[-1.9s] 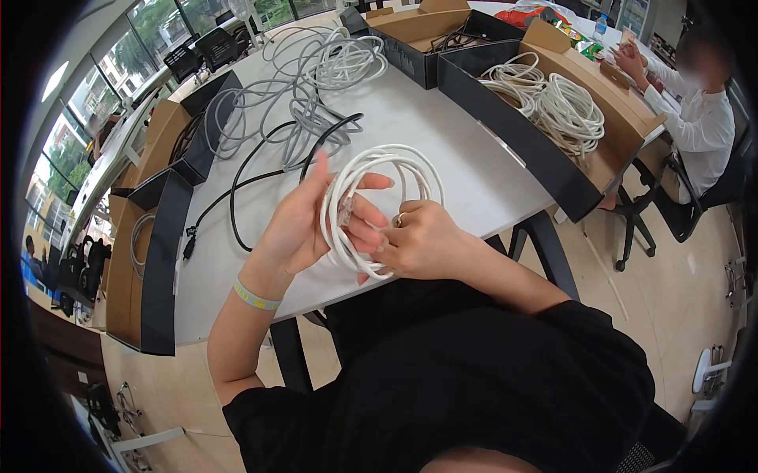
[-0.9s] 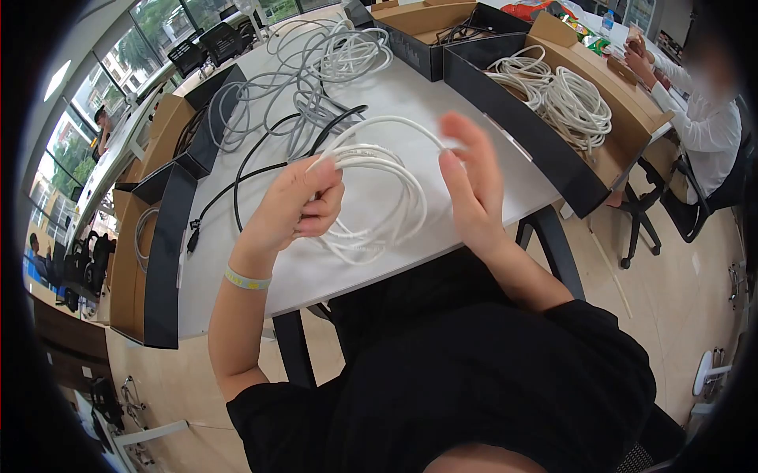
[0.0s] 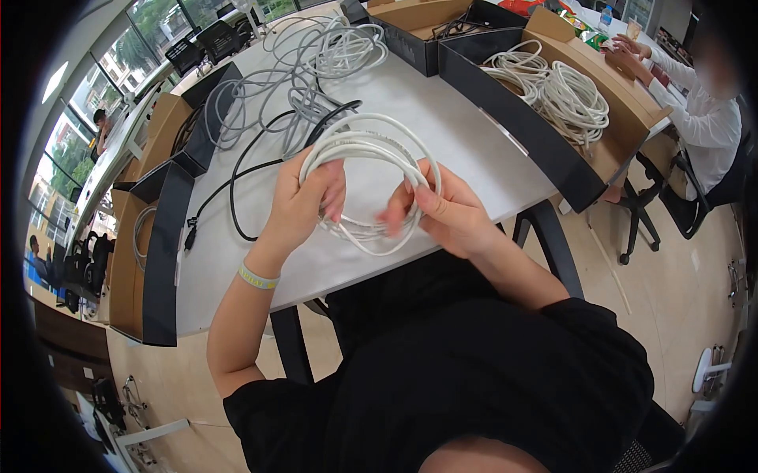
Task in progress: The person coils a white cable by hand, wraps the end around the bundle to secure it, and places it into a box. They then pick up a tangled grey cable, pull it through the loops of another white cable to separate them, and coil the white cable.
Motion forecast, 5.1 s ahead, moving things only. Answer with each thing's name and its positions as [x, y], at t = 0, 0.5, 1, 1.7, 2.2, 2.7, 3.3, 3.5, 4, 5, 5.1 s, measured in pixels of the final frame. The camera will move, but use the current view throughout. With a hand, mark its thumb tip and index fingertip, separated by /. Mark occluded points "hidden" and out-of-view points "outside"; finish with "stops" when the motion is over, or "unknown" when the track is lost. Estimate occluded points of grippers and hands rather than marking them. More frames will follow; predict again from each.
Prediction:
white coiled cable: [371, 180] [368, 182] [432, 140] [417, 160] [410, 169] [410, 164] [396, 150] [421, 163] [416, 178] [381, 163] [379, 165]
left hand: [336, 162]/[343, 177] [323, 143]/[328, 189] [375, 169]/[307, 111] [387, 187]/[385, 132] [369, 174]/[384, 144] [342, 141]/[376, 144] [309, 125]/[317, 134] [343, 165]/[343, 155] [371, 196]/[387, 134] [302, 123]/[345, 157] [297, 126]/[339, 160]
right hand: [426, 185]/[397, 194] [448, 169]/[413, 223] [497, 121]/[484, 167] [481, 128]/[477, 174] [461, 128]/[467, 170] [466, 131]/[469, 176] [461, 122]/[456, 167] [480, 127]/[469, 170] [459, 129]/[459, 172] [446, 143]/[413, 154] [439, 147]/[408, 159]

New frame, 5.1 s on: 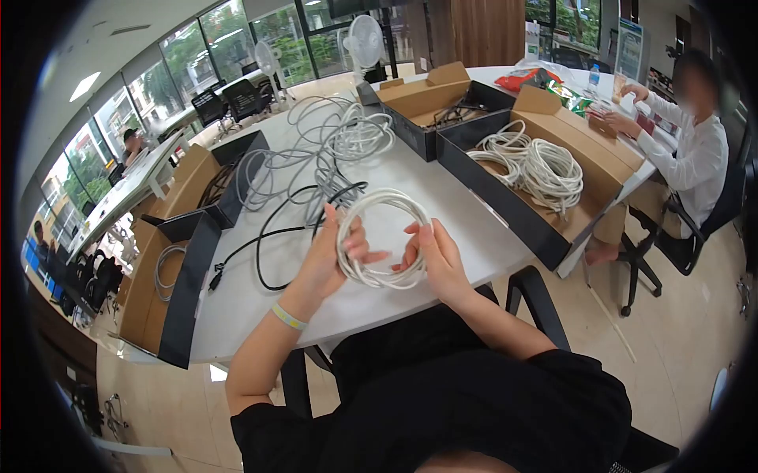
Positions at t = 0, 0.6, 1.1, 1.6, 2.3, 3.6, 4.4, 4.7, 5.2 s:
white coiled cable: [384, 238] [409, 255] [396, 258] [403, 255] [529, 113] [499, 145] stops
left hand: [324, 204]/[354, 232] [337, 258]/[383, 276] [328, 247]/[363, 267] [342, 236]/[366, 252] [393, 328]/[381, 282] [352, 320]/[354, 288] [379, 107]/[372, 110] [383, 168]/[366, 139] [388, 166]/[377, 160]
right hand: [429, 225]/[406, 234] [448, 226]/[424, 231] [437, 240]/[424, 238] [441, 301]/[441, 250] [538, 151]/[549, 115] [412, 301]/[391, 280] [451, 298]/[414, 286] [450, 298]/[415, 285] [447, 303]/[413, 280]

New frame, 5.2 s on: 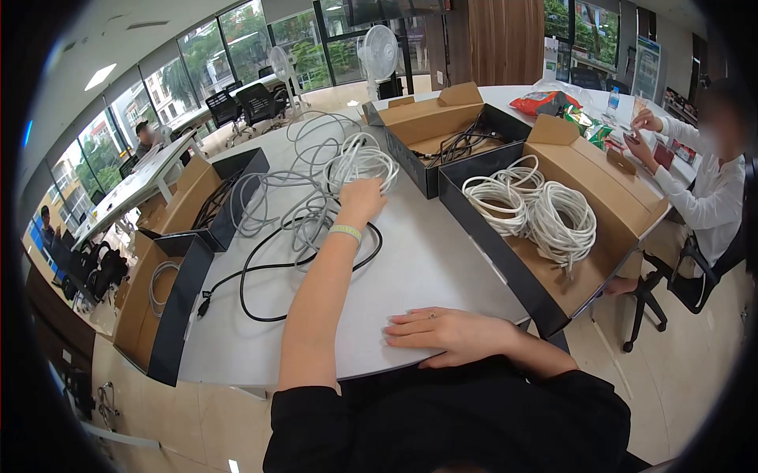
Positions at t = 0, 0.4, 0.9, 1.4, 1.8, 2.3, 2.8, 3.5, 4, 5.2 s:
loosely looped white cable: [362, 166] [364, 155] [312, 84] [337, 125] [312, 115] [341, 157] [364, 135] [357, 145] [320, 128] [267, 110]
left hand: [386, 200]/[375, 192] [355, 145]/[338, 144] [271, 90]/[276, 100] [300, 95]/[294, 93] [281, 96]/[271, 105] [328, 116]/[319, 126] [325, 118]/[319, 100] [327, 119]/[338, 122] [282, 111]/[286, 115] [215, 114]/[216, 133]
right hand: [428, 363]/[393, 340] [411, 339]/[393, 309] [411, 306]/[408, 278] [336, 228]/[341, 196] [348, 98]/[349, 83] [346, 132]/[350, 85] [362, 91]/[352, 74] [354, 97]/[355, 85] [337, 129]/[344, 91] [430, 70]/[434, 60]

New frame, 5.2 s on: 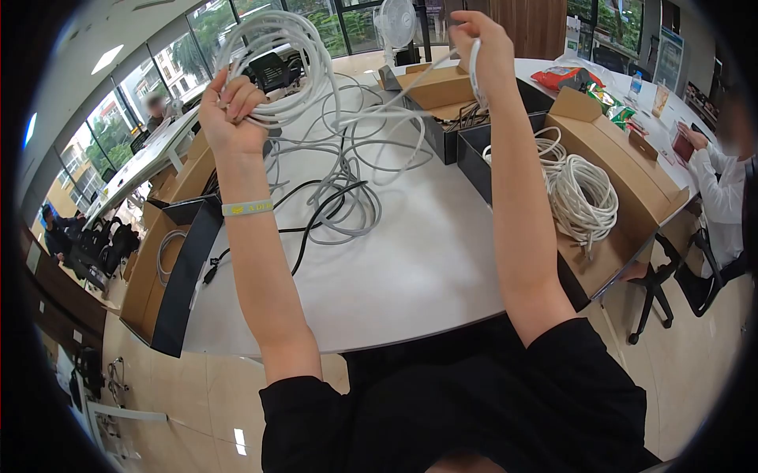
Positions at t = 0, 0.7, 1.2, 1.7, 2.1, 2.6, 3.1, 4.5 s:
loosely looped white cable: [277, 69] [321, 70] [299, 83] [243, 61] [191, 66] [148, 101] [145, 106] [140, 118]
left hand: [221, 73]/[221, 92] [234, 61]/[275, 17] [198, 80]/[250, 16] [181, 80]/[194, 51] [152, 97]/[160, 121] [117, 142]/[122, 145] [115, 148]/[119, 156] [99, 151]/[109, 170]
right hand: [451, 29]/[456, 20] [368, 78]/[353, 66] [350, 86]/[369, 103] [336, 121]/[359, 141] [336, 117]/[344, 149] [374, 158]/[364, 142] [351, 63]/[347, 60] [405, 60]/[411, 58]

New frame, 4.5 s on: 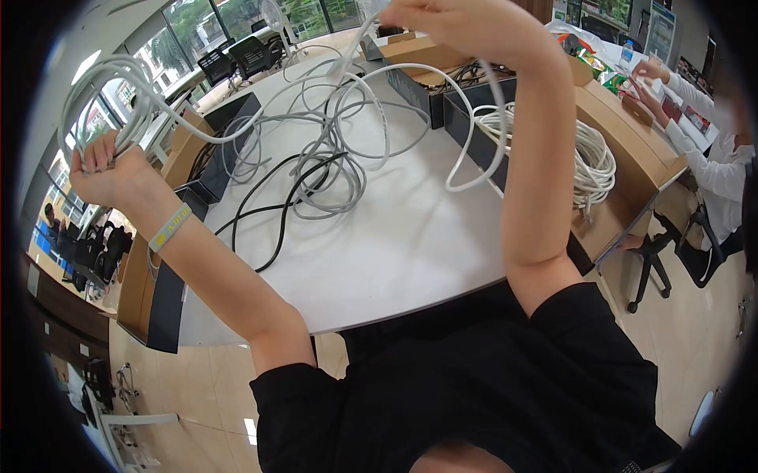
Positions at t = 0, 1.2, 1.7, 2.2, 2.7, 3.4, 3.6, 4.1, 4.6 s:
loosely looped white cable: [109, 106] [303, 37] [343, 31] [375, 24] [327, 13] [221, 43] [224, 32] [340, 37] [352, 43]
left hand: [77, 151]/[87, 168] [228, 21]/[251, 8] [281, 11]/outside [433, 142]/[384, 82] [326, 36]/[341, 51] [173, 60]/[183, 78] [175, 47]/[186, 71] [400, 73]/[364, 79] [390, 97]/[371, 92]
right hand: [380, 13]/[387, 15] outside outside outside outside [354, 101]/[348, 90] [354, 42]/[341, 39] outside/[363, 3] outside

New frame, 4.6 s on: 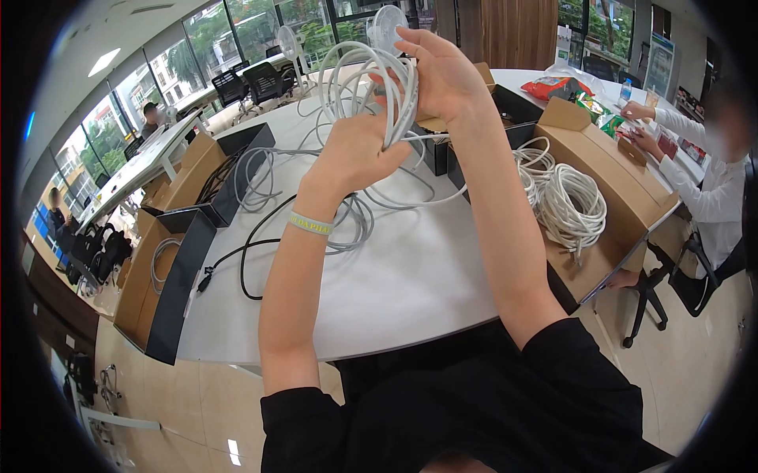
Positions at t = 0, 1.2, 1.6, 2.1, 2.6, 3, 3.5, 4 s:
loosely looped white cable: [370, 95] [227, 101] [202, 103] [187, 121] [193, 115] [196, 120] [201, 118] [221, 105]
left hand: [401, 149]/[383, 142] [163, 94]/[165, 110] [136, 106]/[137, 129] [116, 142]/[115, 149] [112, 131]/[111, 142] [109, 147]/[113, 157] [131, 126]/[127, 137] [145, 109]/[138, 132]
right hand: [407, 32]/[392, 47] [399, 171]/[385, 145] [368, 136]/[370, 135] [354, 83]/[378, 91] [501, 12]/[470, 46] [454, 17]/[441, 56] [386, 44]/[399, 70] [449, 24]/[452, 52]

